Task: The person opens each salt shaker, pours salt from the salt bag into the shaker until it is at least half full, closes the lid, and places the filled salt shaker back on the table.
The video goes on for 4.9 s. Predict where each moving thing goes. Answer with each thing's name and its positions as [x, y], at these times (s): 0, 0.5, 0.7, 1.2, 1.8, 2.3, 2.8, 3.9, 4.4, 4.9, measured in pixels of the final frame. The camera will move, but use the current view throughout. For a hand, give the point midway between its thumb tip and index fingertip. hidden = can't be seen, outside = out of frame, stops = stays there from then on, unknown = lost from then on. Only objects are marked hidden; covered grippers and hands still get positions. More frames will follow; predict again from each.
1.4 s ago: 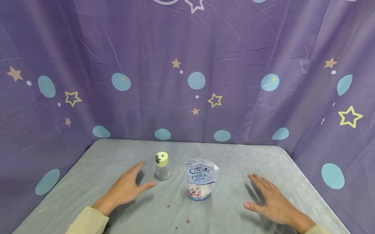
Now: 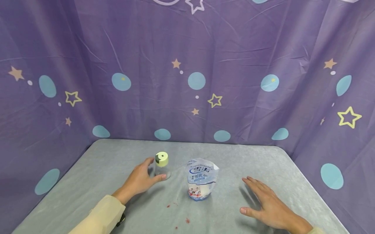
clear glass salt shaker jar: [162, 172] [162, 172] [162, 172] [163, 172] [163, 172] [162, 174] [162, 177] [162, 186] [162, 190] [164, 195]
light green shaker lid: [162, 159] [162, 159] [162, 159] [161, 159] [161, 159] [161, 162] [161, 165] [160, 173] [162, 177] [164, 181]
left hand: [155, 166] [157, 164] [157, 164] [159, 165] [161, 168] [161, 170] [161, 175] [160, 183] [162, 186] [163, 191]
right hand: [238, 193] [237, 194] [237, 194] [237, 194] [237, 194] [236, 194] [235, 194] [234, 196] stops

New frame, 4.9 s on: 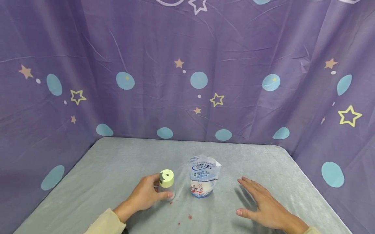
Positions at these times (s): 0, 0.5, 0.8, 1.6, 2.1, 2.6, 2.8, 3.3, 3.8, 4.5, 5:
clear glass salt shaker jar: [167, 191] [170, 195] [171, 198] [177, 206] [180, 208] [184, 209] [186, 210] [188, 212] [190, 213] [192, 214] [193, 215]
light green shaker lid: [166, 178] [170, 182] [172, 185] [178, 193] [182, 194] [186, 196] [187, 196] [189, 198] [192, 199] [195, 200] [196, 202]
left hand: [166, 188] [169, 192] [171, 195] [178, 203] [181, 204] [184, 206] [185, 209] [188, 211] [190, 212] [193, 212] [195, 213]
right hand: [233, 194] [233, 195] [233, 195] [230, 197] [227, 200] [224, 200] [222, 201] [218, 201] [214, 202] [205, 204] [201, 205]

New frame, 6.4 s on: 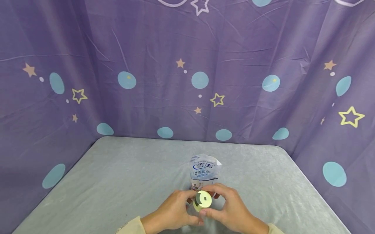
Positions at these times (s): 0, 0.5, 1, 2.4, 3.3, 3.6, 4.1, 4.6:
light green shaker lid: [203, 201] [206, 201] [209, 201] stops
right hand: [196, 202] [200, 201] [203, 202] stops

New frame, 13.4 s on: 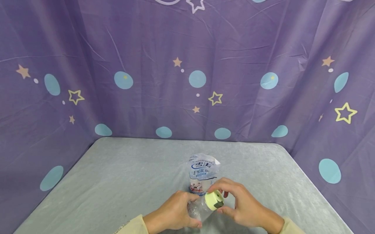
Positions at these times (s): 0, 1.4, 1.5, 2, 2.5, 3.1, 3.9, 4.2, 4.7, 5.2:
clear glass salt shaker jar: [198, 209] [197, 209] [197, 209] [194, 210] [192, 211] stops
light green shaker lid: [214, 200] [220, 196] [221, 196] [223, 198] [224, 201] [227, 207] [230, 212] stops
left hand: [199, 216] [196, 217] [196, 217] [195, 217] [191, 218] [191, 217] [181, 214] [176, 211] [174, 193] [178, 176]
right hand: [209, 202] [214, 197] [214, 197] [216, 198] [217, 202] [219, 209] [223, 214] [224, 216] [223, 217] [220, 212]

